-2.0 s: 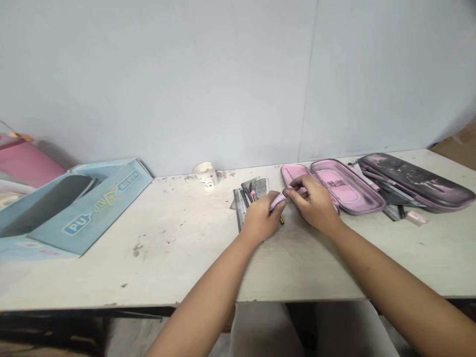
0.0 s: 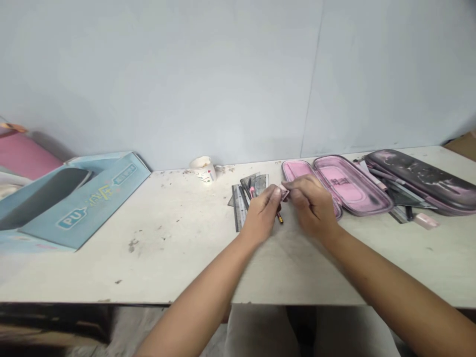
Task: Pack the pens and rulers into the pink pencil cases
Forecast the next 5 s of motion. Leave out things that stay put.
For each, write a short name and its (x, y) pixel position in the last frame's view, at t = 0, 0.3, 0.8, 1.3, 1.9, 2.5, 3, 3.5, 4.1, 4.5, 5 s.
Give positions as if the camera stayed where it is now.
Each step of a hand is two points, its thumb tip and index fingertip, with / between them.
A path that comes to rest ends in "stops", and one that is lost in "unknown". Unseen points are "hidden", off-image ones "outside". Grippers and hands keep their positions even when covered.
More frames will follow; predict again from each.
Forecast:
pale pink marker: (281, 194) (254, 195) (235, 197) (238, 199) (266, 198) (277, 201) (282, 200) (279, 197) (277, 199) (278, 199) (272, 202)
left hand: (280, 191)/(284, 203) (252, 180)/(258, 199) (220, 179)/(235, 195) (224, 181)/(236, 195) (263, 184)/(270, 203) (278, 187)/(283, 206) (282, 184)/(283, 211) (282, 188)/(284, 207) (270, 184)/(277, 211) (275, 187)/(279, 214) (266, 182)/(276, 201)
right hand: (292, 194)/(280, 196) (281, 204)/(270, 191) (276, 199)/(260, 206) (273, 203)/(260, 208) (274, 202)/(268, 189) (280, 194)/(272, 183) (287, 194)/(277, 184) (284, 193)/(274, 183) (282, 194)/(275, 185) (282, 196)/(276, 187) (279, 202)/(264, 189)

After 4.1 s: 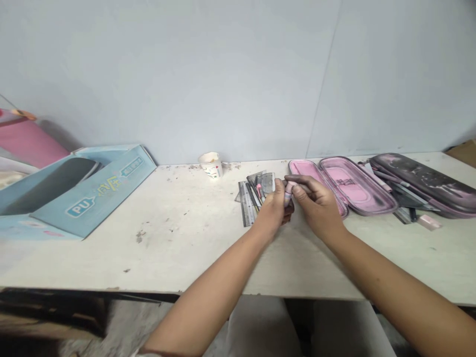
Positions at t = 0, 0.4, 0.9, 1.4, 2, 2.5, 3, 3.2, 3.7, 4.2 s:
pale pink marker: (288, 193) (288, 193) (283, 196) (251, 194) (257, 188) (329, 179) (345, 192) (349, 190) (360, 186) (360, 186)
left hand: (282, 178)/(287, 205) (286, 181)/(288, 208) (278, 176)/(286, 196) (237, 172)/(250, 177) (247, 166)/(258, 173) (325, 154)/(338, 165) (362, 200)/(353, 194) (314, 190)/(315, 186) (264, 204)/(266, 201) (291, 188)/(282, 187)
right hand: (295, 188)/(286, 179) (294, 189)/(287, 181) (292, 195)/(276, 183) (280, 197)/(265, 208) (286, 189)/(273, 202) (343, 201)/(344, 199) (370, 188)/(375, 185) (344, 191)/(344, 187) (269, 220)/(274, 213) (298, 205)/(299, 200)

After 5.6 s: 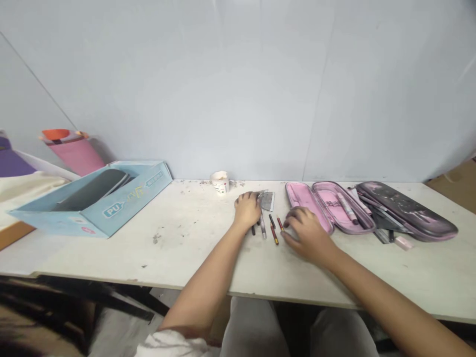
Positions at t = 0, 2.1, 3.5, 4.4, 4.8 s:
white pen with pink cap: (263, 226) (282, 200) (298, 193) (283, 205) (262, 222)
black pen: (272, 217) (272, 217) (278, 196) (273, 199) (256, 194)
left hand: (259, 200)/(260, 194) (270, 194)/(266, 197) (275, 203)/(277, 198) (273, 206)/(277, 200) (259, 196)/(259, 192)
right hand: (286, 232)/(288, 226) (294, 200)/(293, 201) (291, 189)/(287, 187) (275, 204)/(279, 190) (265, 210)/(272, 189)

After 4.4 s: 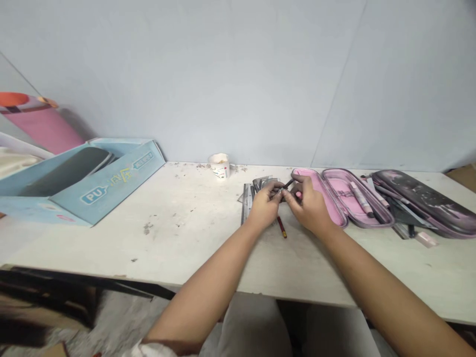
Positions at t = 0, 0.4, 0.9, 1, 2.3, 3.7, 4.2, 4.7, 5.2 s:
white pen with pink cap: (295, 194) (268, 213) (290, 184) (302, 181) (293, 192) (300, 192) (303, 187) (278, 180) (321, 187)
black pen: (283, 187) (262, 181) (264, 178) (268, 181) hidden hidden hidden hidden (263, 192)
left hand: (281, 195)/(286, 188) (265, 183)/(265, 178) (263, 184)/(266, 179) (266, 187)/(270, 182) (275, 196)/(279, 187) (278, 197)/(279, 189) (285, 193)/(284, 185) (278, 183)/(282, 187) (298, 210)/(291, 209)
right hand: (285, 193)/(290, 177) (273, 200)/(280, 176) (294, 187)/(293, 184) (311, 179)/(306, 178) (305, 185)/(302, 194) (302, 183)/(308, 199) (314, 175)/(317, 197) (295, 190)/(296, 190) (334, 167)/(334, 171)

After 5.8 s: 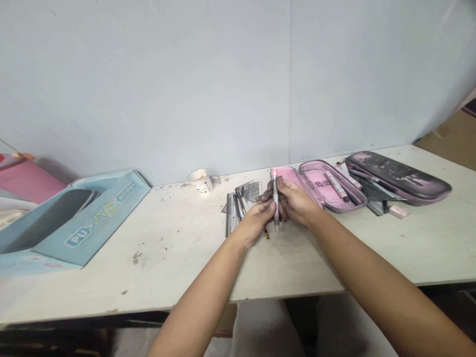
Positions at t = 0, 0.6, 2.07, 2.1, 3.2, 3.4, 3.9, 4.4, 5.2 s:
white pen with pink cap: (275, 198) (364, 154) (339, 189) stops
black pen: (241, 201) (241, 201) (245, 213) (245, 213) (239, 206) stops
red pencil with yellow band: (266, 233) (266, 233) (266, 233) (266, 233) (266, 233) (266, 233) (266, 233) (262, 226) (270, 203)
left hand: (277, 202)/(283, 216) (343, 195)/(334, 186) (237, 206)/(238, 201) (237, 206)/(238, 201) (336, 205)/(327, 200) (337, 207)/(328, 200) (237, 194)/(241, 191) (244, 200)/(249, 197) (243, 192)/(245, 192)
right hand: (276, 178)/(265, 190) (353, 161)/(349, 165) (239, 194)/(247, 189) (240, 194)/(247, 189) (330, 190)/(337, 190) (331, 190)/(338, 189) (312, 194)/(315, 194) (264, 228)/(268, 224) (271, 202)/(272, 204)

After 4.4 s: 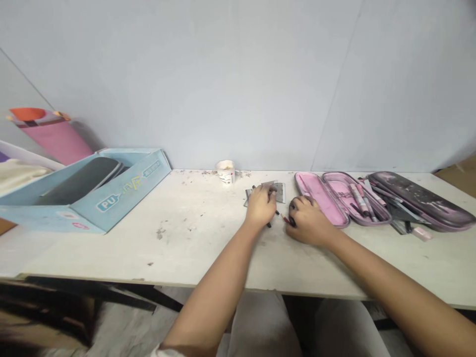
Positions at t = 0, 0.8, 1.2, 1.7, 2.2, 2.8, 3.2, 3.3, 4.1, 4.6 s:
red pencil with yellow band: (287, 221) (299, 200) (295, 197) (301, 191) (301, 197) (298, 201) (300, 203) (299, 204) (293, 197) (289, 194)
small white pencil sharpener: hidden hidden hidden (269, 165) (290, 191) (291, 198) (292, 200) (291, 201) (283, 194) (280, 193)
left hand: (273, 193)/(276, 192) (272, 186)/(273, 187) (246, 171)/(243, 172) (271, 169)/(269, 165) (296, 198)/(292, 190) (292, 191)/(294, 202) (299, 203)/(297, 203) (299, 206)/(297, 205) (292, 197)/(286, 196) (290, 194)/(284, 195)
right hand: (288, 224)/(291, 221) (300, 200)/(299, 202) (297, 199)/(296, 201) (302, 194)/(301, 196) (302, 199)/(298, 199) (297, 203)/(295, 202) (304, 207)/(301, 213) (301, 205)/(301, 215) (292, 195)/(295, 206) (289, 195)/(291, 204)

